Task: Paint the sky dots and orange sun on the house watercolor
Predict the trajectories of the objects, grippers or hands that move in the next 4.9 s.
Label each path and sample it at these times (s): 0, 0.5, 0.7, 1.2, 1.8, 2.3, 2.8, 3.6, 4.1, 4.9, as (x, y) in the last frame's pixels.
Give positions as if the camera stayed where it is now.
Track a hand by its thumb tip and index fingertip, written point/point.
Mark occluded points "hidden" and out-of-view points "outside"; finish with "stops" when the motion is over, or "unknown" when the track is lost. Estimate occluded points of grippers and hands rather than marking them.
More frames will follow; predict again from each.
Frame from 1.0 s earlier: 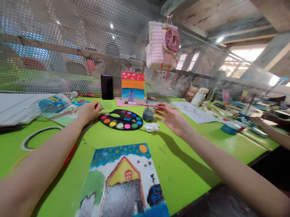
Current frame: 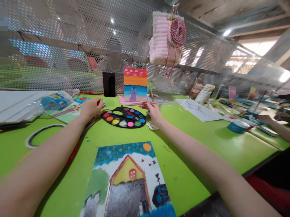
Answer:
pink-handled paintbrush: (141, 104) (147, 100) (147, 98) (150, 109) (151, 111) (147, 115) (147, 118) (161, 104) (180, 116) (171, 131)
right hand: (146, 100)/(142, 103) (153, 93)/(150, 98) (150, 92)/(148, 96) (151, 107)/(148, 108) (151, 111)/(148, 110) (148, 118)/(144, 117) (147, 120)/(141, 119) (165, 98)/(161, 102) (188, 106)/(186, 112) (177, 125)/(176, 127)

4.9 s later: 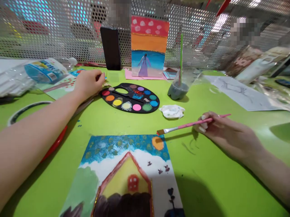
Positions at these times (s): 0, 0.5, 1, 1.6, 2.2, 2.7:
pink-handled paintbrush: (195, 123) (201, 90) (177, 85) (174, 87) (178, 82) (197, 84)
right hand: (210, 115)/(206, 118) (209, 86)/(201, 89) (176, 79)/(171, 86) (173, 83)/(169, 88) (179, 77)/(173, 82) (217, 69)/(212, 79)

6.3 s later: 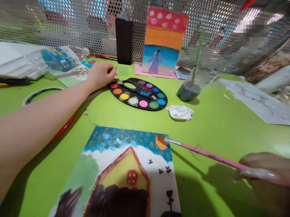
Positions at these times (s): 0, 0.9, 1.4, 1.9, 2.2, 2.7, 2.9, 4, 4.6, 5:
pink-handled paintbrush: hidden hidden (219, 151) (223, 148) (223, 149) (221, 140) (221, 138) (196, 129) stops

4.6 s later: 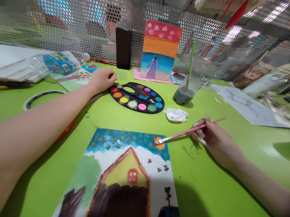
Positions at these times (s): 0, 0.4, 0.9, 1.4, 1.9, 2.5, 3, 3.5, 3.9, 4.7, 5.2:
pink-handled paintbrush: (190, 130) (191, 131) (205, 130) (195, 130) (194, 130) (190, 129) (189, 129) (190, 129) (192, 128) (196, 125) (194, 128)
right hand: (204, 118)/(197, 128) (206, 118)/(199, 127) (217, 118)/(218, 130) (209, 126)/(202, 129) (203, 123)/(196, 129) (198, 121)/(191, 131) (197, 121)/(191, 129) (196, 122)/(189, 129) (201, 118)/(195, 127) (197, 122)/(194, 126) (197, 119)/(194, 125)

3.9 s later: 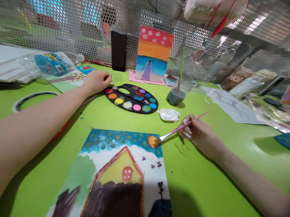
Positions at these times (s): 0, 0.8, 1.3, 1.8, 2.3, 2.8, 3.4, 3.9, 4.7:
pink-handled paintbrush: (182, 127) (186, 123) (184, 126) (173, 121) (173, 121) (173, 121) (181, 120) (177, 125) (175, 120)
right hand: (190, 117)/(185, 125) (187, 121)/(185, 125) (187, 118)/(185, 124) (175, 109)/(172, 121) (174, 110)/(171, 121) (174, 109)/(172, 122) (182, 108)/(181, 119) (179, 115)/(179, 123) (174, 109)/(177, 117)

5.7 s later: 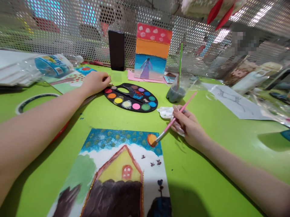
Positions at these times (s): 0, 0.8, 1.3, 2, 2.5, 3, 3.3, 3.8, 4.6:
pink-handled paintbrush: (175, 119) (176, 119) (177, 118) (187, 116) (180, 121) (183, 119) (184, 119) stops
right hand: (172, 108)/(176, 115) (175, 109)/(177, 115) (175, 109)/(178, 114) (186, 108)/(181, 119) (179, 111)/(176, 123) (182, 110)/(179, 121) (183, 109)/(179, 120) stops

